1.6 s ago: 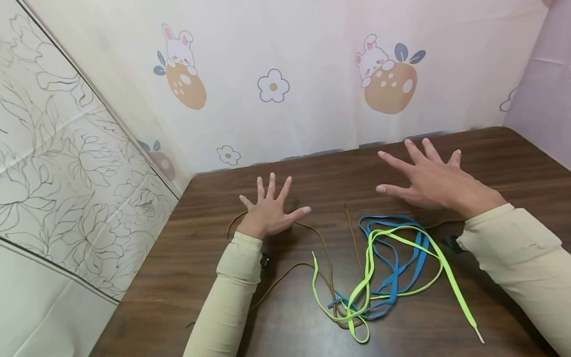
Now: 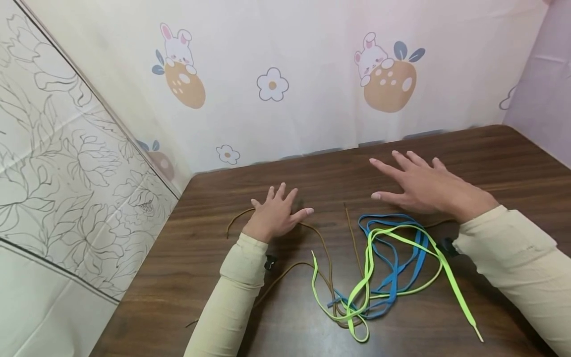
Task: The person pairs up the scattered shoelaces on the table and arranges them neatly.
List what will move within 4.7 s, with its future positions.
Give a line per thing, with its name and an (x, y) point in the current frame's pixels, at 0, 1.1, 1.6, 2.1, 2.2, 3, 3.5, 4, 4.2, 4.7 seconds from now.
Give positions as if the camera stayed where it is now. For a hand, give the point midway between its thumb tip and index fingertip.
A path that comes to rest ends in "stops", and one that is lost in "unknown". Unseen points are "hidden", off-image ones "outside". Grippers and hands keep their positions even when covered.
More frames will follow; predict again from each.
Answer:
blue flat shoelace: (379, 216) (379, 216) (379, 216) (378, 217) (378, 217) (367, 201) (355, 196) (354, 198) (354, 197) (352, 207)
left hand: (312, 199) (323, 209) (329, 216) (334, 217) (336, 217) (344, 214) (360, 203) (359, 211) stops
right hand: (382, 178) (387, 211) (390, 219) (390, 220) (392, 219) (386, 205) (378, 199) (369, 196) (368, 196) (365, 213)

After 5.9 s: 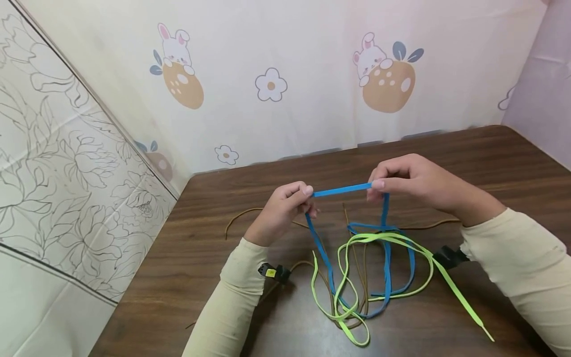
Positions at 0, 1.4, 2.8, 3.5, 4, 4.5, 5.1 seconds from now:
blue flat shoelace: (343, 189) (343, 165) (344, 160) (339, 159) (339, 160) (340, 161) (344, 163)
left hand: (317, 199) (280, 184) (265, 173) (255, 176) (247, 179) stops
right hand: (384, 190) (424, 153) (441, 148) (437, 146) (440, 145) (447, 146) (451, 145)

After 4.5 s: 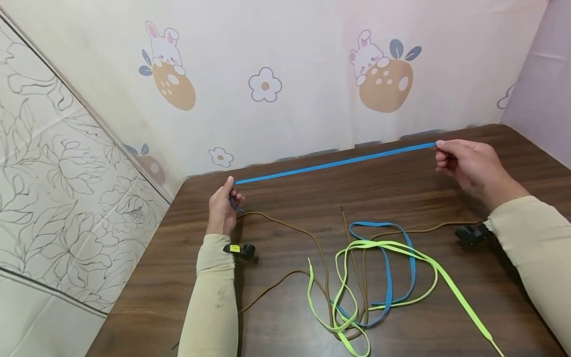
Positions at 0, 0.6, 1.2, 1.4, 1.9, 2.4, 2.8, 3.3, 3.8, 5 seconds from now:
blue flat shoelace: (337, 164) (341, 165) (342, 172) (341, 172) (341, 176) (342, 176) stops
left hand: (240, 184) (243, 183) (245, 187) (245, 187) (248, 185) (248, 185) (247, 185) (249, 186) (253, 187) (295, 184)
right hand: (447, 147) (450, 146) (454, 146) (452, 148) (452, 147) (450, 148) (449, 148) (459, 143) (437, 149) (378, 211)

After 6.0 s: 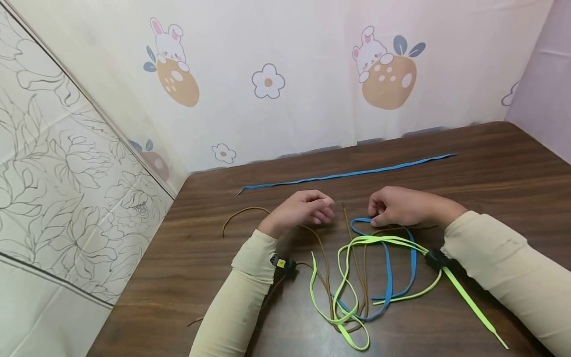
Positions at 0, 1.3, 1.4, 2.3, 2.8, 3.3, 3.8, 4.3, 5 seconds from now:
blue flat shoelace: (356, 221) (352, 199) (351, 196) (345, 177) (347, 170) (350, 168) (346, 171) (344, 171) (348, 167)
left hand: (341, 204) (355, 199) (356, 199) (338, 196) (329, 193) (326, 192) (311, 186) (302, 185) (285, 177)
right hand: (381, 222) (369, 201) (369, 199) (384, 174) (390, 163) (394, 159) (396, 158) (402, 159) (416, 156)

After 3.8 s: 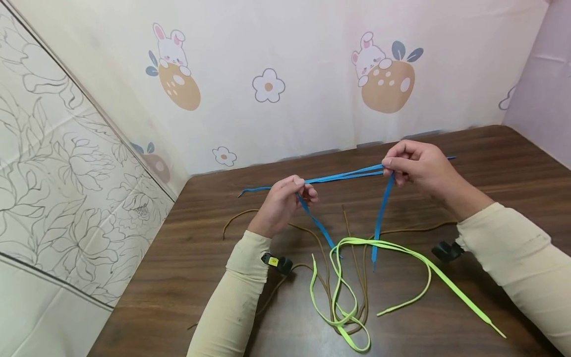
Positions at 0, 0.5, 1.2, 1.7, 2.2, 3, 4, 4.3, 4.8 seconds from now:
left hand: (311, 189) (302, 187) (285, 179) (274, 177) (269, 177) (260, 179) (250, 181) (247, 182) (242, 182)
right hand: (395, 161) (400, 162) (414, 159) (417, 157) (427, 156) (436, 154) (448, 150) (449, 151) (452, 151)

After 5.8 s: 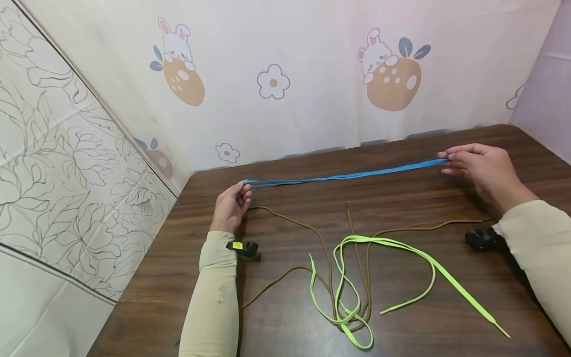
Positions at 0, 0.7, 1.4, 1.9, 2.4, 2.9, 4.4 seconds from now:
left hand: (253, 183) (253, 185) (250, 186) (247, 188) (246, 189) (247, 189) (243, 195)
right hand: (457, 154) (456, 152) (459, 152) (457, 153) (458, 154) (457, 156) (477, 151)

